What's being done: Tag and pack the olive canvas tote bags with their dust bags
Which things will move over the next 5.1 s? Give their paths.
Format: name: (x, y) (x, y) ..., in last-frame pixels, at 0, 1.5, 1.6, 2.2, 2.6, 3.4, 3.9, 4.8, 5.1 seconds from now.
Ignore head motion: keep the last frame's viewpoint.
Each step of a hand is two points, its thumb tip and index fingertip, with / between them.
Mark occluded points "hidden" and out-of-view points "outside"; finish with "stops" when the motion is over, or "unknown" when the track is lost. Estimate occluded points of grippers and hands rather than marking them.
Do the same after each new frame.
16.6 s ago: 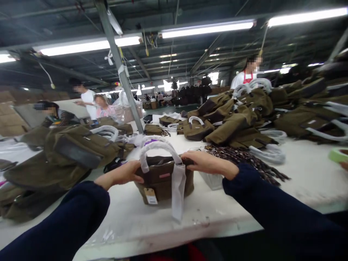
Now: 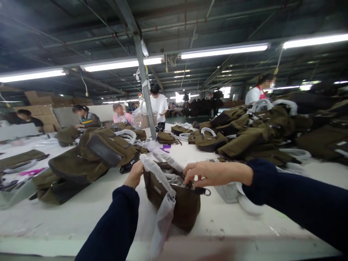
olive canvas tote bag with wrapped handles: (173, 199) (184, 206) (186, 206) (212, 207) (219, 210) (206, 202) (204, 207) (193, 210) (194, 210)
large sheet of stuffing paper: (174, 179) (182, 187) hidden hidden hidden hidden hidden hidden hidden
right hand: (197, 187)/(189, 188) (198, 202)/(197, 206) (194, 197)/(194, 199) (206, 150)/(205, 153) (204, 150)/(202, 148) (207, 145)/(206, 143) (195, 160)/(198, 159) (199, 155)/(200, 160) (194, 154)/(193, 154)

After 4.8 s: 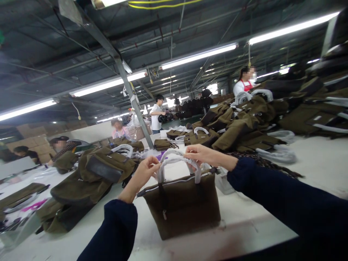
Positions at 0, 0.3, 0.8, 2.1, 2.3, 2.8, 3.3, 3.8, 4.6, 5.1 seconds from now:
left hand: (164, 165)/(161, 165) (169, 160)/(170, 158) (166, 164)/(163, 165) (165, 148)/(167, 149) unknown
right hand: (184, 156)/(187, 160) (182, 156)/(183, 156) (187, 153)/(187, 155) (174, 147)/(169, 148) (176, 166)/(168, 156) (178, 163)/(169, 154) (183, 163)/(185, 162) (183, 170)/(184, 171) (178, 162)/(180, 161) (182, 172)/(184, 165)

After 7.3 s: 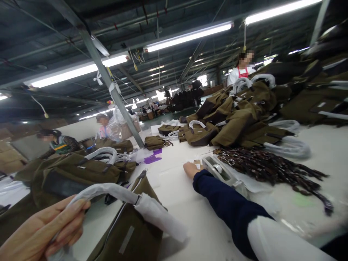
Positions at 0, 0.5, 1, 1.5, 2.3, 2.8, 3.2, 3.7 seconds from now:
olive canvas tote bag with wrapped handles: hidden (149, 230) (152, 237) outside outside outside outside outside
small translucent tape strip: hidden hidden (184, 167) (191, 169) (158, 186) (133, 197) (134, 207) (137, 205)
right hand: (181, 170)/(183, 166) (186, 170)/(188, 166) (184, 167)/(186, 166) (185, 162)/(188, 165) (161, 186)/(168, 201) (141, 205)/(148, 216) (143, 205)/(156, 199) (145, 204)/(153, 204)

